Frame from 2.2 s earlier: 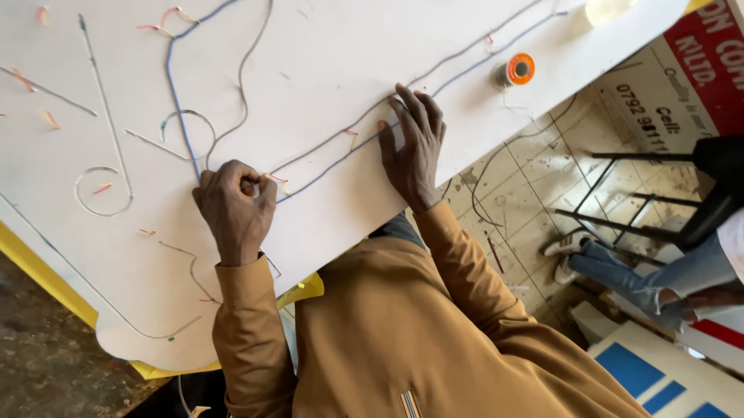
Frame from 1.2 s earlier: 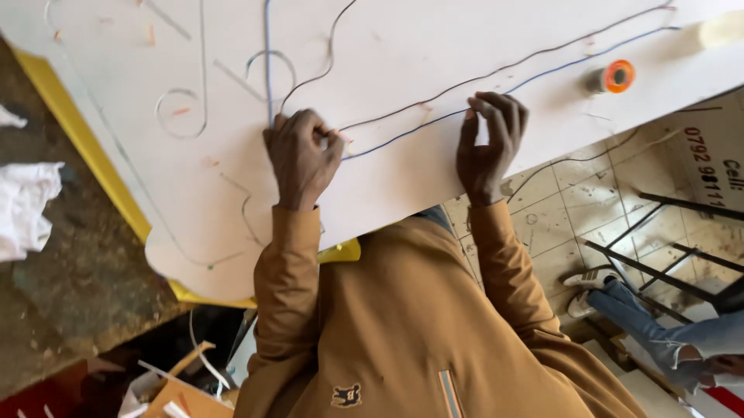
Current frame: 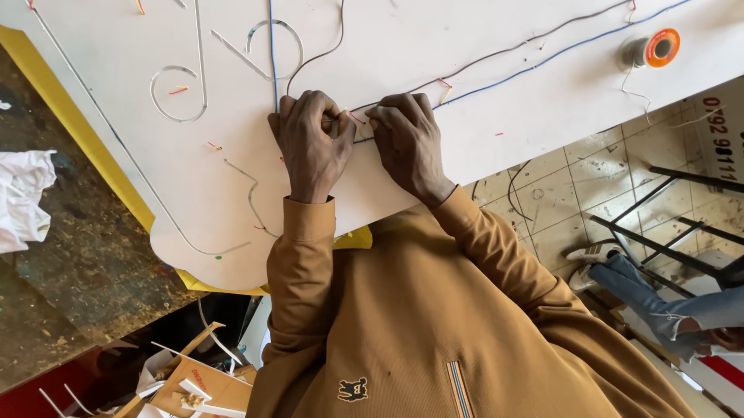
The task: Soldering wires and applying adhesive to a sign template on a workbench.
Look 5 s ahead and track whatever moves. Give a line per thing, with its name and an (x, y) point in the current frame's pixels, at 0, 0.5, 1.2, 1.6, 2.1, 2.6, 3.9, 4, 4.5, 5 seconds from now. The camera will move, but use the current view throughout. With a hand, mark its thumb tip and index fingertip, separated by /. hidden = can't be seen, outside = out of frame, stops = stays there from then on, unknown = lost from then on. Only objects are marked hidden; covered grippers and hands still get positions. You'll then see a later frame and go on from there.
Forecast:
blue-handled soldering iron: hidden hidden hidden outside outside outside (424, 149) (422, 150) (415, 154) (412, 157)
thin black wire: (352, 111) (343, 113) (345, 112) (351, 110) (359, 98) (357, 97) (348, 98) stops
left hand: (345, 118)/(336, 120) (343, 116)/(336, 109) (340, 113)/(339, 116) (348, 114)/(347, 109) (350, 102)/(348, 106) (351, 108)/(350, 109) (339, 106)/(344, 112) stops
right hand: (374, 115)/(368, 111) (365, 113)/(359, 108) (352, 111)/(358, 111) (358, 113)/(361, 108) (375, 106)/(374, 83) outside (448, 182)/(452, 160) (446, 183)/(451, 162) (437, 188)/(442, 169) (432, 191)/(437, 172)

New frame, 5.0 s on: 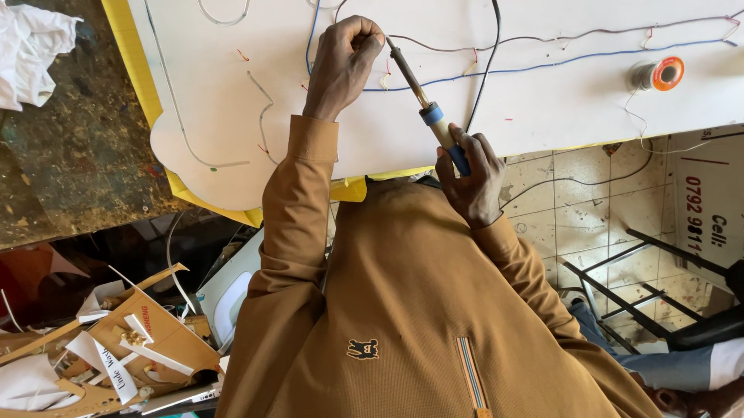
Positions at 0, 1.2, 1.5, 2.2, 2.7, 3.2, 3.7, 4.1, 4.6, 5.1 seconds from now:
blue-handled soldering iron: (431, 114) (429, 112) (428, 112) (428, 113) (431, 114) (431, 114) (527, 58) outside outside outside
left hand: (379, 39)/(378, 52) (376, 29)/(373, 52) (378, 27)/(373, 54) (376, 28)/(376, 52) (377, 30)/(372, 54) (376, 32)/(356, 59) (381, 31)/(374, 54) (375, 37)/(378, 44) (381, 38)/(383, 42) (392, 35)/(395, 49)
right hand: (442, 148)/(452, 129) (441, 147)/(449, 128) (441, 146)/(448, 128) (441, 148)/(448, 129) (442, 148)/(452, 130) (443, 150)/(452, 131) (515, 109)/(530, 89) outside outside (405, 34)/(402, 33)

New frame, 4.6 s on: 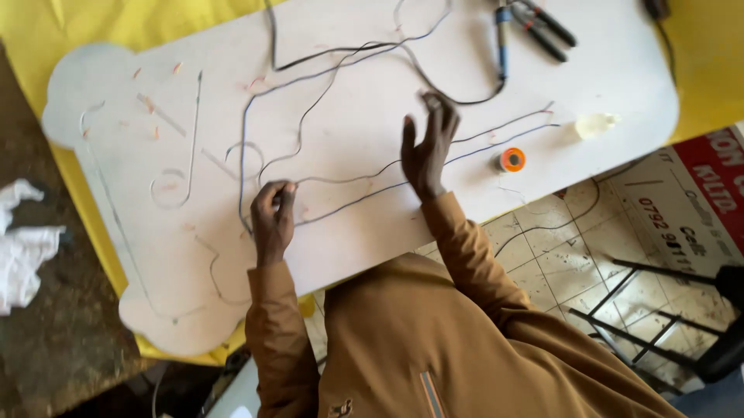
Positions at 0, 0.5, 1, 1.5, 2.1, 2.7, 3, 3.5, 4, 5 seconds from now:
thin black wire: (298, 182) (297, 185) (297, 189) (294, 190) (299, 192) (296, 188) (295, 185) (293, 187) (294, 198) (300, 201)
left hand: (291, 185)/(295, 185) (292, 185)/(300, 191) (293, 193)/(295, 199) (288, 194)/(292, 198) (295, 197)/(296, 202) (291, 194)/(293, 198) (291, 189)/(291, 191) (288, 189)/(288, 193) (286, 200)/(289, 204) (300, 206)/(293, 207)
right hand: (410, 115)/(420, 95) (301, 182)/(298, 182) (303, 187)/(305, 188) (303, 192)/(300, 189) (308, 190)/(309, 191) (303, 187)/(303, 189) (297, 184)/(300, 185) (298, 199)/(303, 203) (299, 196)/(304, 202) (298, 192)/(306, 196)

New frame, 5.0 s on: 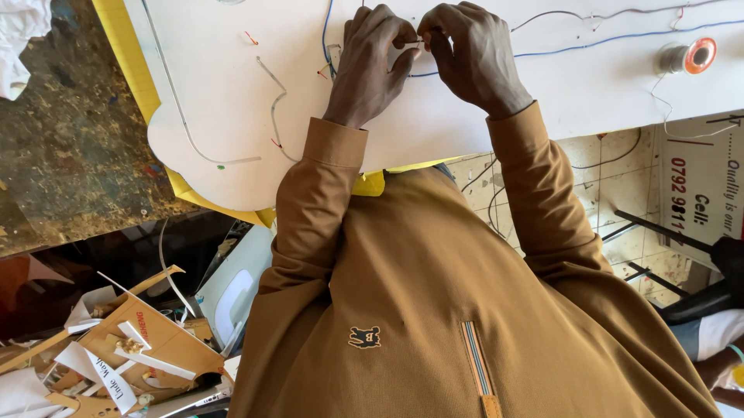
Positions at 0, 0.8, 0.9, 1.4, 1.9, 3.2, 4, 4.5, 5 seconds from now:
left hand: (417, 48)/(408, 46) (409, 51)/(409, 55) (409, 53)/(409, 54) (410, 49)/(411, 49) (406, 42)/(411, 52) (403, 46)/(405, 52) (410, 46)/(407, 52) (393, 55)/(404, 55) (407, 46)/(408, 49)
right hand: (423, 25)/(426, 36) (434, 40)/(425, 32) (438, 40)/(434, 24) (430, 49)/(424, 49) (417, 45)/(445, 62) (431, 40)/(432, 45) (422, 40)/(427, 53) (437, 35)/(433, 33) (422, 47)/(421, 46)

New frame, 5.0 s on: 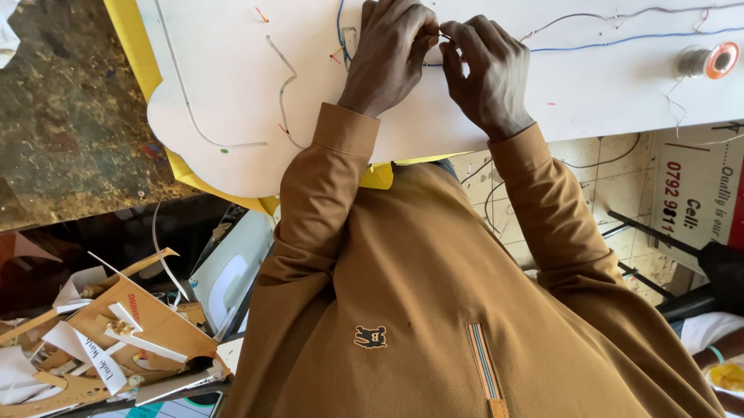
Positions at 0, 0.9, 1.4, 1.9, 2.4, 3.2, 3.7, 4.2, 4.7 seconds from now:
orange solder spool: (713, 62) (713, 62) (713, 62) (713, 62) (713, 62) (713, 62) (713, 62) (713, 62) (715, 26)
thin black wire: (439, 34) (441, 35) (437, 36) (438, 36) (437, 37) (439, 35) (443, 28) (464, 42) (464, 42)
left hand: (428, 32)/(430, 36) (421, 32)/(425, 41) (428, 32)/(426, 37) (433, 27)/(425, 42) (414, 43)/(425, 42) (409, 45)/(428, 36) (439, 37)/(439, 35) (703, 93)/(718, 81) outside
right hand: (445, 34)/(444, 33) (450, 21)/(452, 18) (440, 28)/(449, 37) (450, 40)/(456, 42) (440, 37)/(445, 41) (448, 35)/(452, 34) (449, 47)/(454, 36) (740, 132)/outside outside

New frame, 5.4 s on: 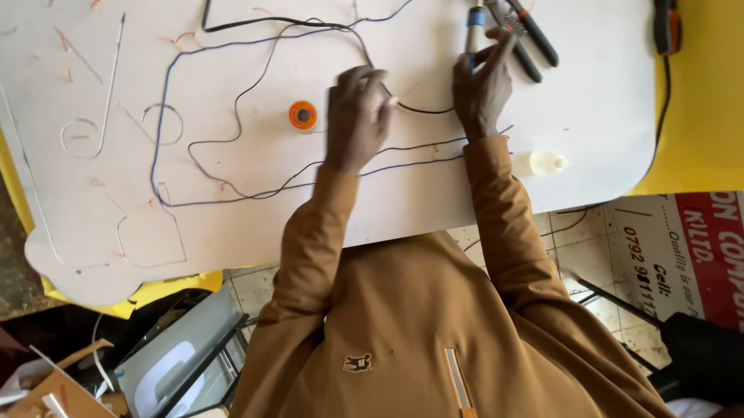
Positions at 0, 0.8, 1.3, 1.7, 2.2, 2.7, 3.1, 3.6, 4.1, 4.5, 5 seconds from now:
blue-handled soldering iron: (475, 20) (453, 87) (366, 133) (289, 154) (310, 135) (272, 136) (272, 140) (281, 139) (294, 139) (314, 136) (301, 139)
orange solder spool: (302, 115) (215, 189) (166, 231) (154, 216) stops
left hand: (392, 99)/(386, 75) (295, 119)/(298, 114) (164, 219)/(160, 212) (212, 185)/(199, 168) (174, 190)/(181, 172) (195, 195)/(194, 201) (198, 192)/(194, 198) stops
right hand: (467, 60)/(487, 38) (471, 147)/(446, 113) (371, 169)/(377, 173) (309, 196)/(325, 167) (356, 145)/(347, 129) (302, 115)/(300, 119) (300, 117)/(297, 126) (312, 119)/(306, 124) (325, 119)/(323, 127) (346, 117)/(351, 114) (336, 120)/(334, 129)

